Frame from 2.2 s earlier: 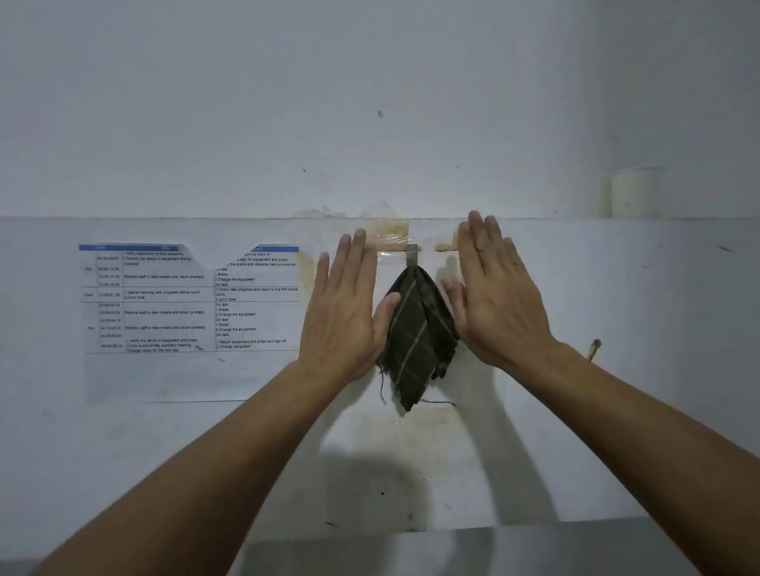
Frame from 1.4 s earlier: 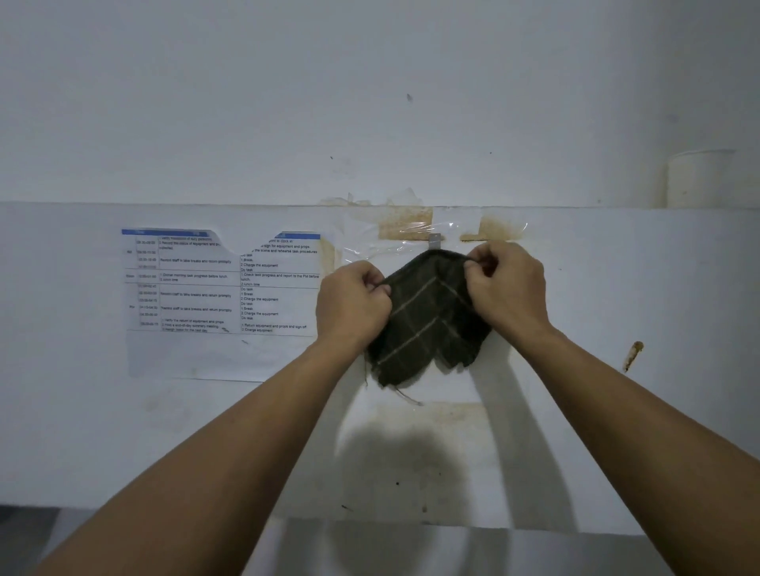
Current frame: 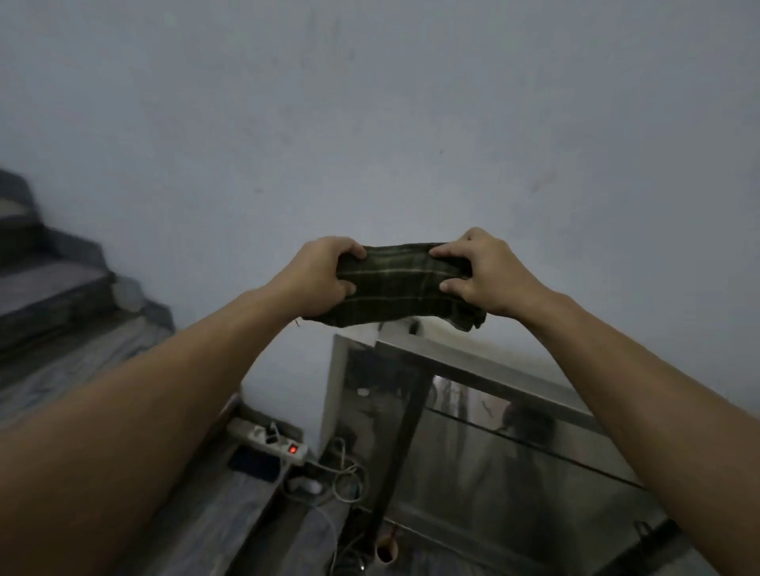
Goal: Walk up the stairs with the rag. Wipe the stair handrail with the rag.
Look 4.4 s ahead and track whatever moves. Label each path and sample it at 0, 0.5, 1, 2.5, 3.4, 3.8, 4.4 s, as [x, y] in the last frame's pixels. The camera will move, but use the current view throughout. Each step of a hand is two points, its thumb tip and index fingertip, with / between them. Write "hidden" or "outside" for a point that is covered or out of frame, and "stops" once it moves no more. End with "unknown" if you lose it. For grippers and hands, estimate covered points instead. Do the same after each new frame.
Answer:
dark green plaid rag: [398, 284] [100, 279] outside hidden hidden hidden hidden
left hand: [353, 286]/[366, 257] [16, 299]/[19, 241] outside unknown
right hand: [437, 282]/[431, 250] [159, 252]/[125, 232] outside unknown

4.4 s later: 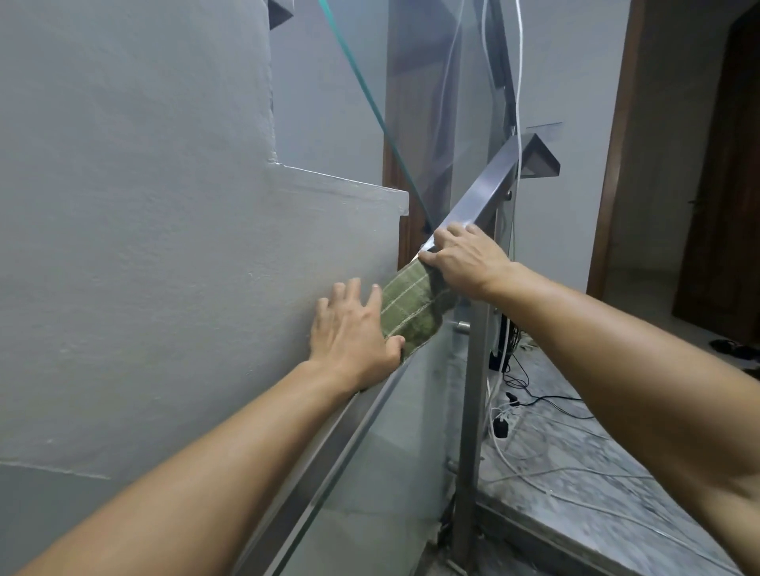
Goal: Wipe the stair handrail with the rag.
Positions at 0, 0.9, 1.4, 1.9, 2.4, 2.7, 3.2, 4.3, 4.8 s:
dark green plaid rag: [407, 309] [359, 373] [238, 536] outside hidden hidden hidden hidden hidden
left hand: [403, 330]/[376, 284] [342, 421]/[320, 367] outside/[192, 518] outside unknown
right hand: [434, 262]/[422, 254] [393, 372]/[358, 306] [244, 541]/[259, 421] outside unknown

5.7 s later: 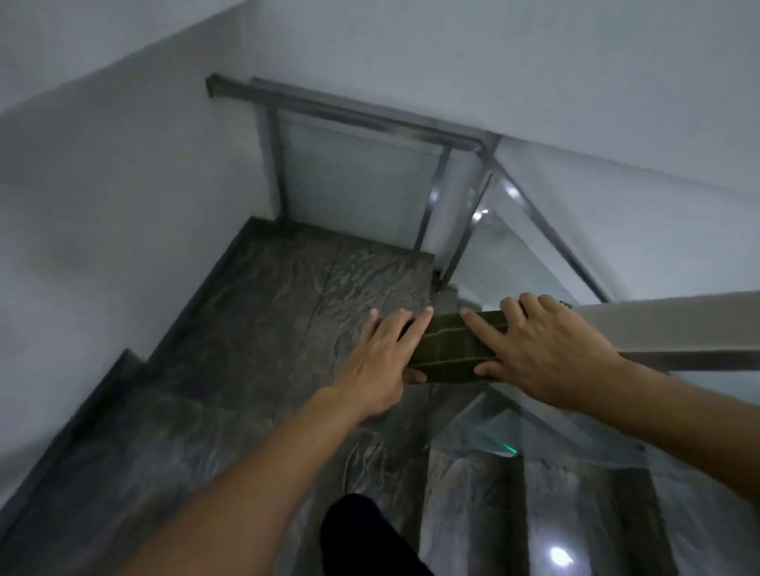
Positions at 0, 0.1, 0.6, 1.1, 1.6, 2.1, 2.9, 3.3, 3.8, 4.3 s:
dark green plaid rag: [449, 347] [450, 347] [447, 347] [418, 337] [396, 341] [390, 351] [368, 373] [361, 386] [358, 366] [360, 365]
left hand: [423, 369]/[427, 303] [424, 369]/[424, 302] [413, 373]/[433, 321] [379, 368]/[400, 310] [369, 348]/[403, 312] [371, 354]/[407, 339] [367, 363]/[382, 354] [359, 359]/[372, 382] [347, 340]/[370, 371] [354, 346]/[375, 364]
right hand: [471, 365]/[463, 300] [469, 361]/[467, 302] [467, 367]/[479, 313] [430, 359]/[448, 312] [383, 360]/[424, 334] [385, 368]/[408, 353] [361, 392]/[377, 386] [351, 391]/[370, 405] [344, 369]/[362, 394] [348, 366]/[362, 400]

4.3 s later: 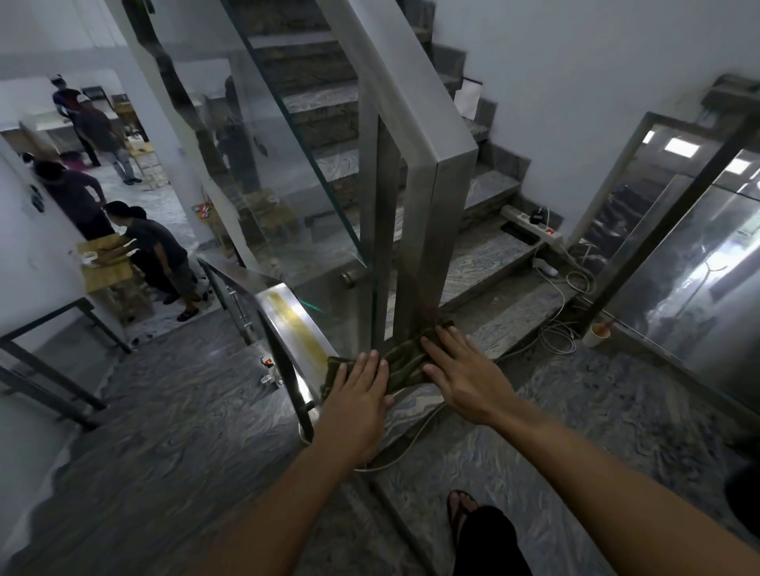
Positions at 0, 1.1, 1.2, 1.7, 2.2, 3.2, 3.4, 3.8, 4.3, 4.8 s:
dark green plaid rag: [403, 363] [364, 369] [360, 366] [346, 364] [323, 354] [317, 344] [328, 365] [372, 379] [415, 364] [484, 368]
left hand: [396, 387]/[384, 351] [337, 363]/[324, 331] [334, 358]/[324, 327] [330, 345]/[317, 313] [317, 327]/[307, 296] [303, 320]/[289, 291] [313, 341]/[297, 311] [350, 375]/[315, 344] [414, 411]/[392, 370] [455, 366]/[467, 328]
right hand: [425, 362]/[425, 336] [396, 388]/[402, 363] [392, 390]/[399, 364] [371, 405]/[361, 375] [321, 411]/[324, 381] [314, 408]/[319, 378] [335, 430]/[332, 392] [403, 399]/[391, 364] [453, 365]/[431, 341] [521, 386]/[509, 367]

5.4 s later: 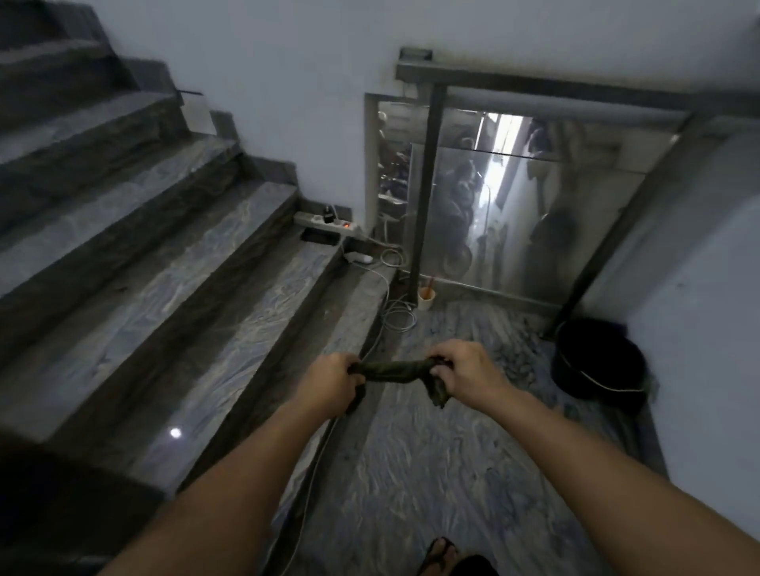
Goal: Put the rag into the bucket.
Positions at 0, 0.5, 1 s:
dark green plaid rag: [398, 372] [546, 265] [597, 294]
left hand: [361, 376]/[364, 376] [520, 255]/[522, 253] [573, 285]/[576, 287]
right hand: [436, 372]/[429, 364] [582, 275]/[580, 270] [621, 302]/[618, 300]

